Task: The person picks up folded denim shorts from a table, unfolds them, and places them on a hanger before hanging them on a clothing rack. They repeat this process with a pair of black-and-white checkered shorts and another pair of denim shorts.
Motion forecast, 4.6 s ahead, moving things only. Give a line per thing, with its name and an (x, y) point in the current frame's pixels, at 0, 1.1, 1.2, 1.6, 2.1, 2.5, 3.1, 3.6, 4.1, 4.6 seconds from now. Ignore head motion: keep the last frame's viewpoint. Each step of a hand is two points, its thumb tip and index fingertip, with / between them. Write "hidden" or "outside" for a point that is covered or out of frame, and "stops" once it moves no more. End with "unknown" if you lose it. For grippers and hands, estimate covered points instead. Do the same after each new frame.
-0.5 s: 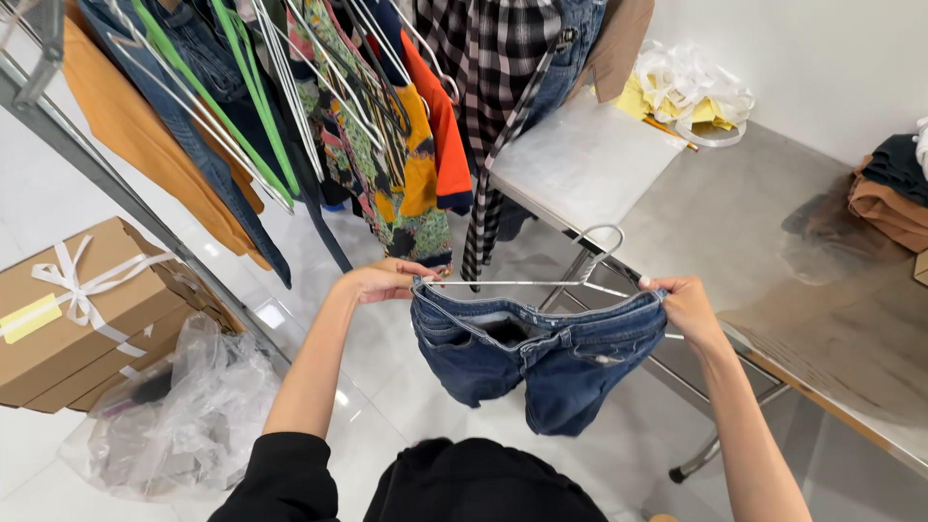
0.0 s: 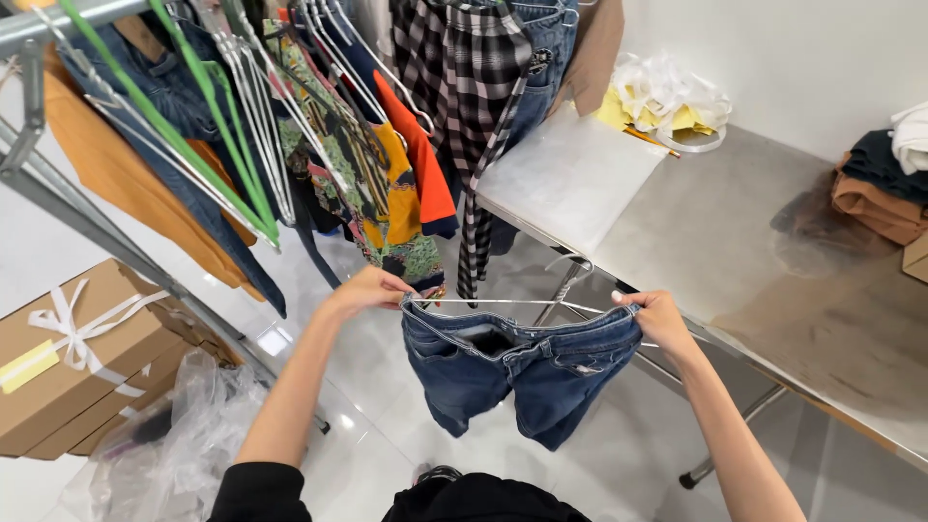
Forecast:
blue denim shorts: (519, 370) (538, 345) (535, 342) (536, 348) (527, 356) (526, 356) (507, 326) (520, 329) (527, 337) (530, 329)
white wire hanger: (558, 300) (569, 253) (562, 249) (541, 249) (522, 244) (517, 234) (512, 234) (517, 231) (520, 217) (518, 205)
left hand: (410, 297)/(416, 291) (427, 240)/(429, 238) (424, 239)/(424, 237) (394, 238)/(402, 239) (373, 230)/(378, 226) (366, 239)/(381, 243) (356, 229)/(369, 237) (360, 233)/(374, 242) (366, 227)/(386, 237) (372, 215)/(383, 226)
right hand: (607, 302)/(605, 309) (684, 299)/(669, 306) (685, 301)/(672, 303) (678, 322)/(662, 324) (657, 333)/(665, 342) (656, 290)/(645, 292) (644, 309)/(632, 288) (656, 302)/(651, 295) (676, 279)/(675, 294) (681, 267)/(683, 291)

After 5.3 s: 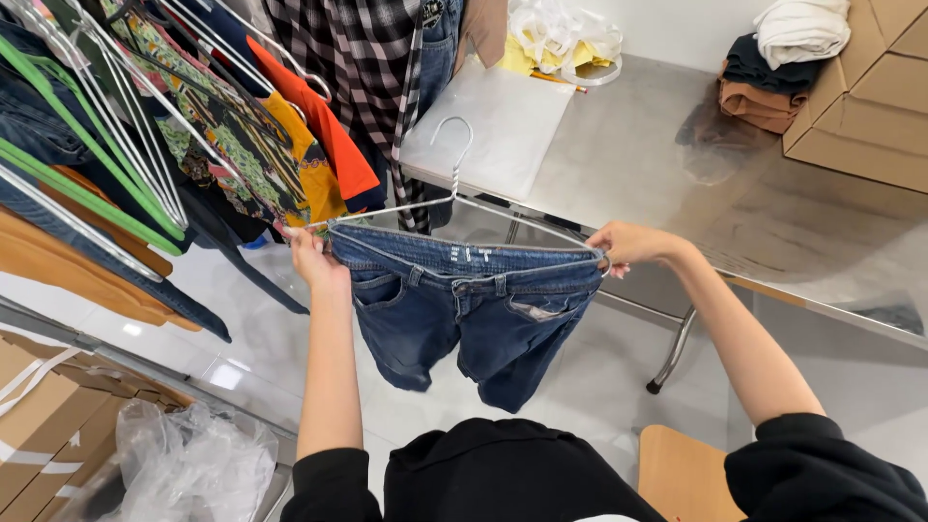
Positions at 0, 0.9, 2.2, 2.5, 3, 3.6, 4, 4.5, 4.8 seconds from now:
blue denim shorts: (467, 312) (482, 288) (523, 296) (516, 288) (515, 282) (488, 289) (485, 259) (429, 149) (358, 75)
white wire hanger: (454, 204) (487, 182) (525, 187) (529, 180) (534, 189) (492, 189) (517, 164) (361, 52) outside
left hand: (289, 227)/(308, 231) (325, 209)/(350, 210) (390, 196)/(408, 215) (400, 200)/(404, 207) (399, 195)/(397, 201) (356, 207)/(349, 223) (390, 176)/(388, 187) (323, 77)/(294, 76) (327, 36)/(295, 20)
right hand: (590, 270)/(585, 267) (623, 211)/(616, 224) (685, 213)/(671, 225) (684, 209)/(669, 221) (668, 212)/(663, 223) (588, 203)/(594, 213) (504, 157)/(522, 170) (366, 58)/(362, 57) outside

